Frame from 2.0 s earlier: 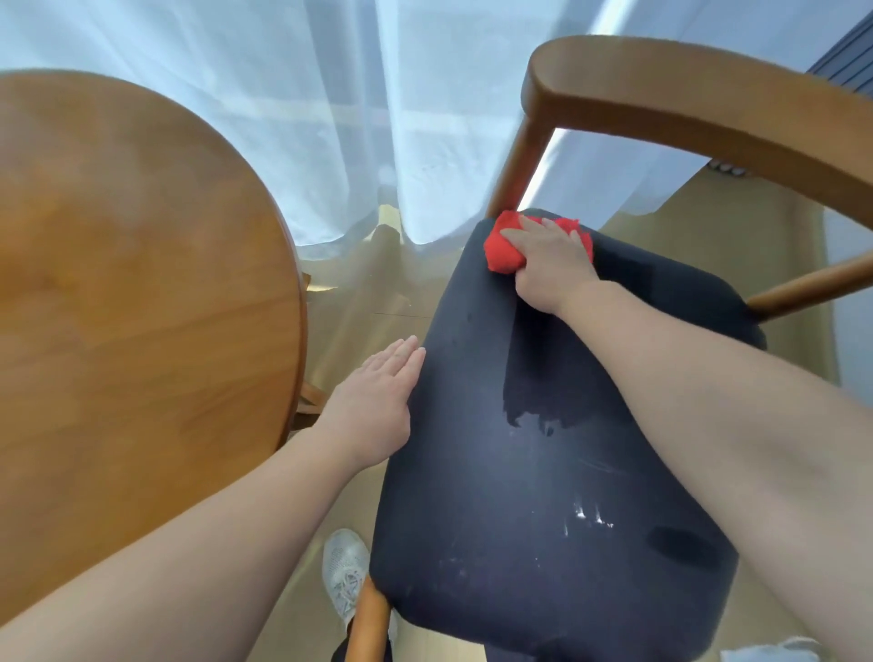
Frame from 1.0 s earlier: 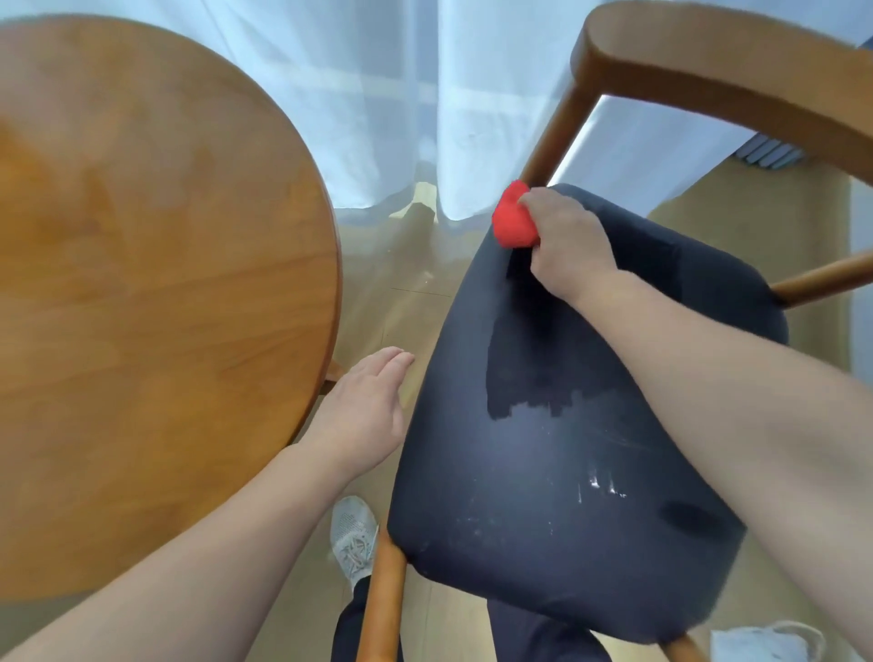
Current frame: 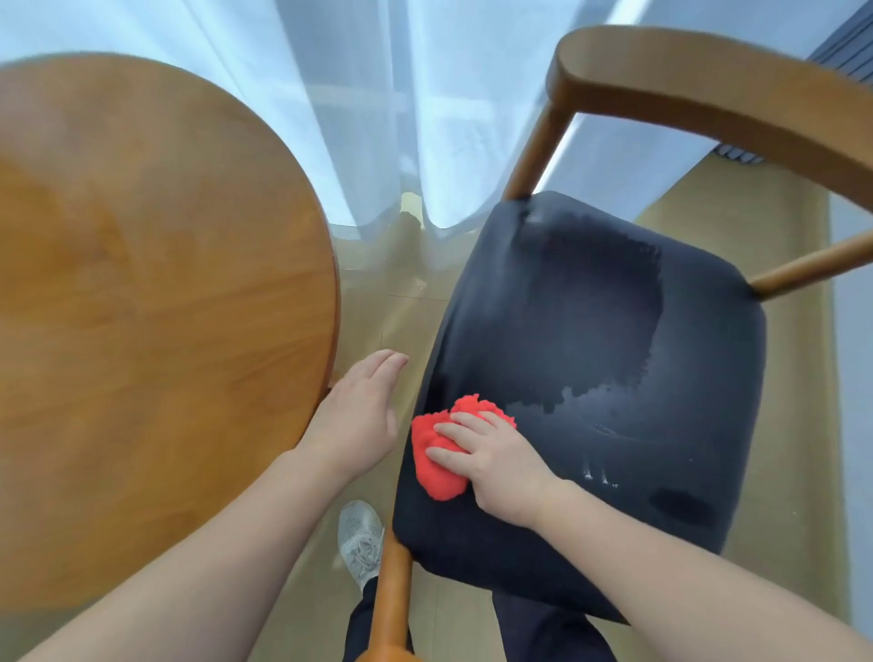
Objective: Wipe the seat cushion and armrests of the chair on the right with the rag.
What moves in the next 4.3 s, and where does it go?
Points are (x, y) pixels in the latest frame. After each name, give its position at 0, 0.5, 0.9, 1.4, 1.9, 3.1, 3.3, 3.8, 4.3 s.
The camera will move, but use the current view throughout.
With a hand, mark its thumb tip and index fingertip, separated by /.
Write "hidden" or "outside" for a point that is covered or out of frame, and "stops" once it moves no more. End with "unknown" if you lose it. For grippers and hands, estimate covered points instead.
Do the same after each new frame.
red rag: (454, 442) (690, 261) (662, 331) (707, 375) (723, 297) (747, 343) (723, 419) (656, 432) (596, 389)
left hand: (382, 396)/(402, 350) (474, 360)/(498, 322) (503, 343)/(532, 312) (534, 343)/(570, 315) (571, 338)/(605, 313) (594, 366)/(630, 345) (582, 366)/(619, 343) (505, 387)/(549, 356) (430, 449)/(455, 410)
right hand: (475, 480)/(438, 458) (720, 288)/(696, 248) (674, 372)/(645, 330) (737, 426)/(711, 366) (735, 330)/(719, 281) (769, 391)/(756, 334) (742, 468)/(727, 406) (694, 485)/(662, 415) (612, 441)/(584, 374)

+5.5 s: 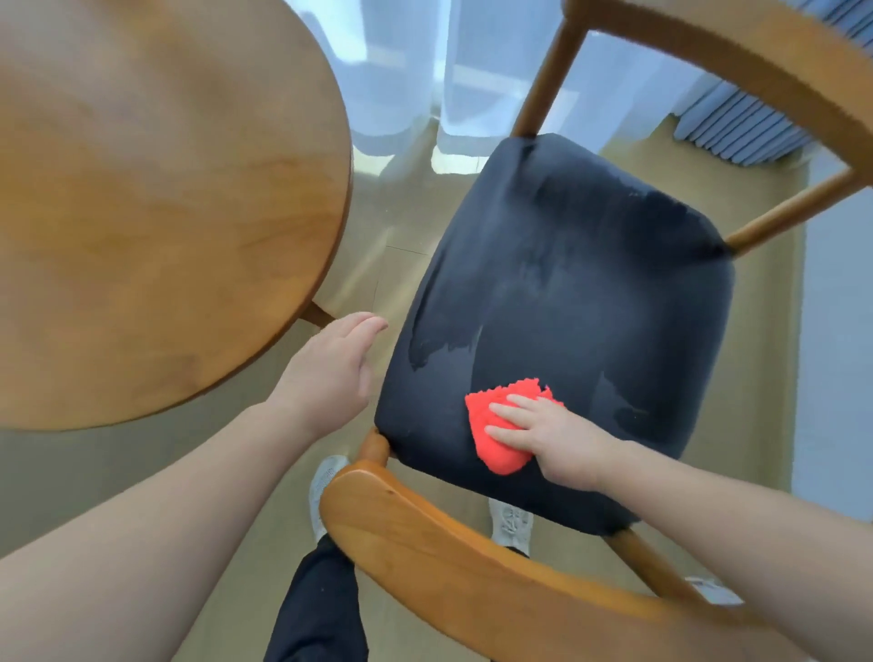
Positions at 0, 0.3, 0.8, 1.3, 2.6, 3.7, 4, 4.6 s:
red rag: (506, 422) (472, 388) (395, 390) (510, 463) (434, 406) (554, 404) (627, 438) (550, 386)
left hand: (363, 354)/(382, 317) (334, 402)/(339, 362) (335, 468)/(356, 473) (344, 462)/(366, 470) (373, 453)/(372, 470) (495, 498)/(485, 506) (497, 499)/(488, 517) (493, 492)/(495, 518)
right hand: (540, 439)/(484, 424) (501, 407)/(449, 405) (406, 429)/(373, 420) (555, 477)/(523, 493) (466, 414)/(422, 429) (602, 411)/(557, 430) (667, 444)/(614, 461) (576, 372)/(547, 358)

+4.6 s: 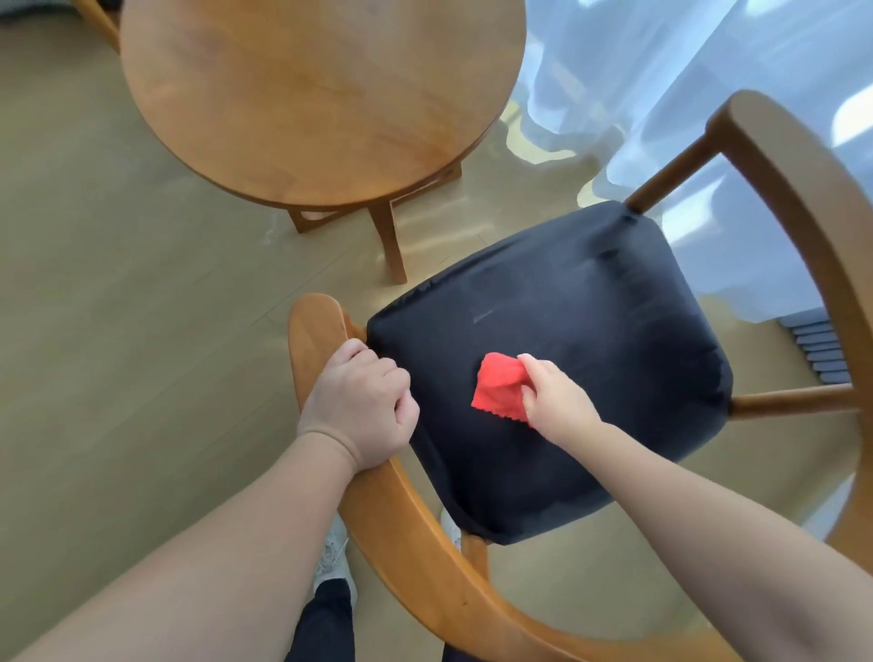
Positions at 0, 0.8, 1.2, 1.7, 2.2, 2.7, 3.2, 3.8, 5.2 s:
red rag: (503, 386) (452, 371) (414, 353) (459, 426) (465, 404) (547, 430) (474, 337) (521, 445) (511, 360)
left hand: (402, 380)/(391, 400) (394, 379)/(384, 400) (401, 378)/(388, 401) (398, 379)/(383, 404) (400, 381)/(384, 407) (402, 379)/(388, 403) (399, 381)/(385, 406) (408, 386)/(388, 414) (494, 335)/(544, 278)
right hand: (529, 390)/(517, 367) (465, 399)/(442, 400) (432, 370)/(405, 359) (485, 435)/(458, 433) (475, 427)/(455, 422) (557, 467)/(541, 440) (485, 360)/(468, 344) (542, 454)/(509, 440) (522, 340)/(518, 316)

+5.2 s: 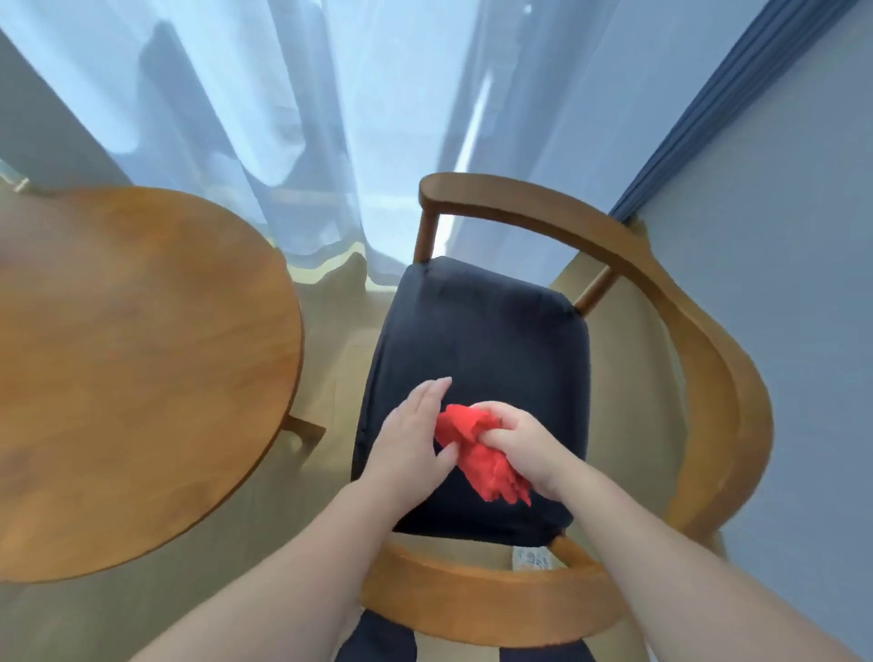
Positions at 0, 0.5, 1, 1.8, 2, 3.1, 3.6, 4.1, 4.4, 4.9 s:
red rag: (480, 448) (520, 367) (558, 277) (567, 242) (556, 238) (477, 218) (507, 259) (566, 248) (593, 257) (636, 280)
left hand: (456, 441)/(446, 382) (505, 366)/(512, 345) (446, 186)/(456, 173) (473, 181)/(467, 185) (473, 181)/(469, 185) (471, 181)/(476, 183) (478, 186)/(467, 179) (518, 212)/(530, 187) stops
right hand: (474, 431)/(457, 419) (513, 373)/(511, 352) (556, 275)/(571, 271) (562, 237)/(580, 237) (553, 234)/(566, 233) (474, 211)/(485, 206) (507, 262)/(514, 249) (559, 262)/(551, 247) (581, 275)/(579, 252) (619, 302)/(619, 272)

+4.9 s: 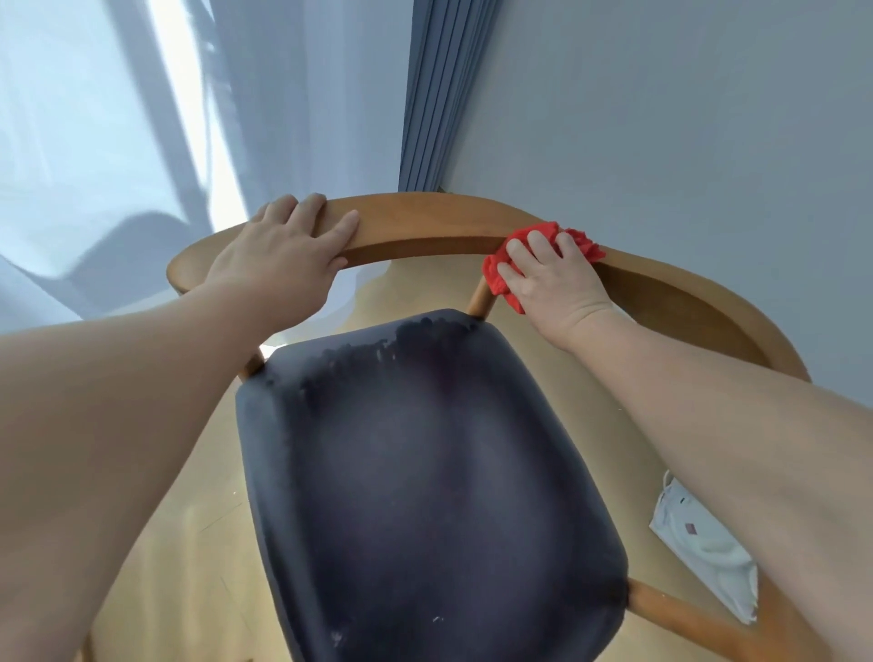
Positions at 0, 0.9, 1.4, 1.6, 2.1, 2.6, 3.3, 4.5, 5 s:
red rag: (535, 259) (623, 287) (672, 338) (690, 358) (749, 470) (680, 341) (761, 486) outside outside
left hand: (341, 252)/(347, 211) (388, 287)/(391, 236) (491, 445)/(516, 398) (482, 473)/(509, 428) (500, 489)/(526, 445) (520, 470)/(546, 430) (507, 531)/(534, 487) (453, 647)/(494, 568) outside/(413, 593)
right hand: (532, 294)/(509, 260) (619, 335)/(588, 300) (669, 384)/(641, 347) (688, 402)/(661, 368) (748, 518)/(730, 499) (675, 383)/(652, 357) (749, 529)/(736, 511) outside outside

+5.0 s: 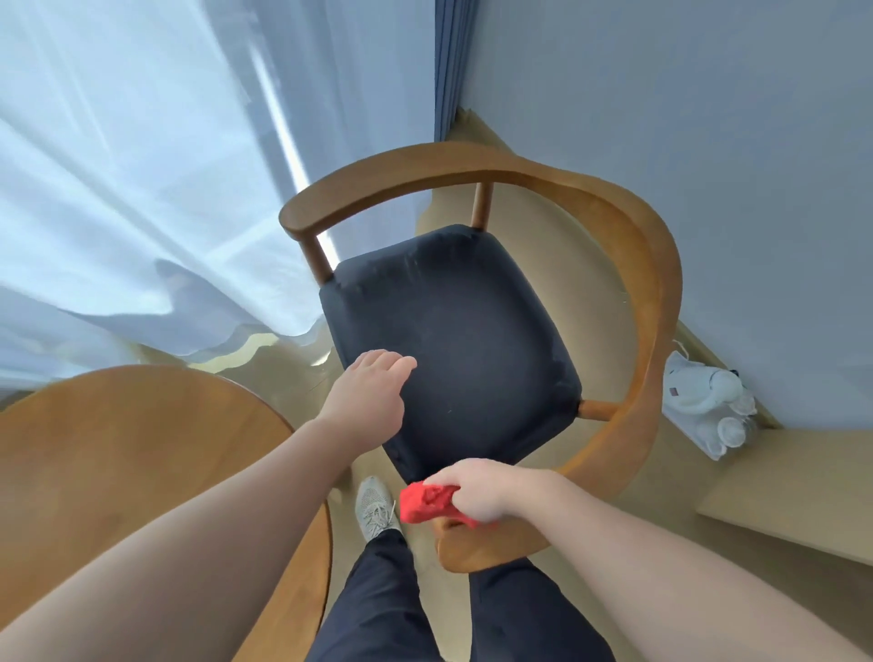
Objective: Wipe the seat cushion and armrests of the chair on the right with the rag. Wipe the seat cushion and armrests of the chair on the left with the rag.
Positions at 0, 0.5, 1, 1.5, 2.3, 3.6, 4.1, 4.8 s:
red rag: (434, 502) (402, 379) outside hidden hidden hidden hidden outside
left hand: (388, 384)/(412, 354) (365, 399)/(357, 338) outside unknown
right hand: (462, 492)/(418, 492) (396, 348)/(370, 367) outside unknown

